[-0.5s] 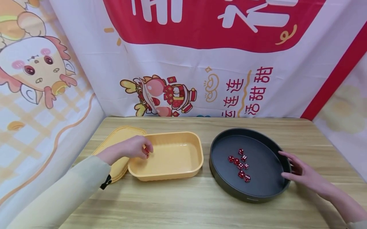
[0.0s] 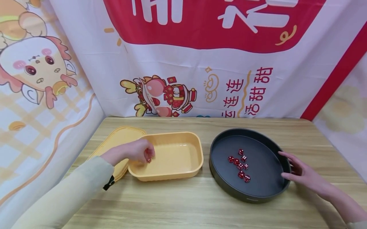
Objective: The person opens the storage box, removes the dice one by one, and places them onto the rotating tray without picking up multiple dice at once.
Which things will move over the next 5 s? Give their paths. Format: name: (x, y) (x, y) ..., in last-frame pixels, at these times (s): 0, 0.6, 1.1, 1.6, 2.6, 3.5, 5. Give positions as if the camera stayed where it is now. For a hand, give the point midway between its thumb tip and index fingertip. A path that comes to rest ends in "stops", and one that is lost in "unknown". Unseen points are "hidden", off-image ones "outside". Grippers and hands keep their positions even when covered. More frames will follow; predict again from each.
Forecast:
red die with white dots: (149, 160) (154, 161) (156, 159) (180, 153) (232, 149) (234, 149) (245, 137)
left hand: (145, 159) (152, 162) (154, 160) (179, 154) (230, 151) (232, 148) (173, 146)

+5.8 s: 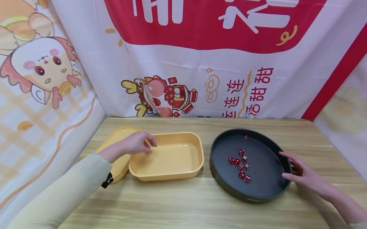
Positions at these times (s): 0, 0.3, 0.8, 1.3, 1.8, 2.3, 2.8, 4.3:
red die with white dots: (149, 150) (149, 150) (152, 151) (154, 152) (158, 153) (160, 151) (167, 146) (226, 141)
left hand: (151, 149) (149, 151) (150, 149) (152, 151) (156, 155) (157, 153) (165, 148) (224, 142)

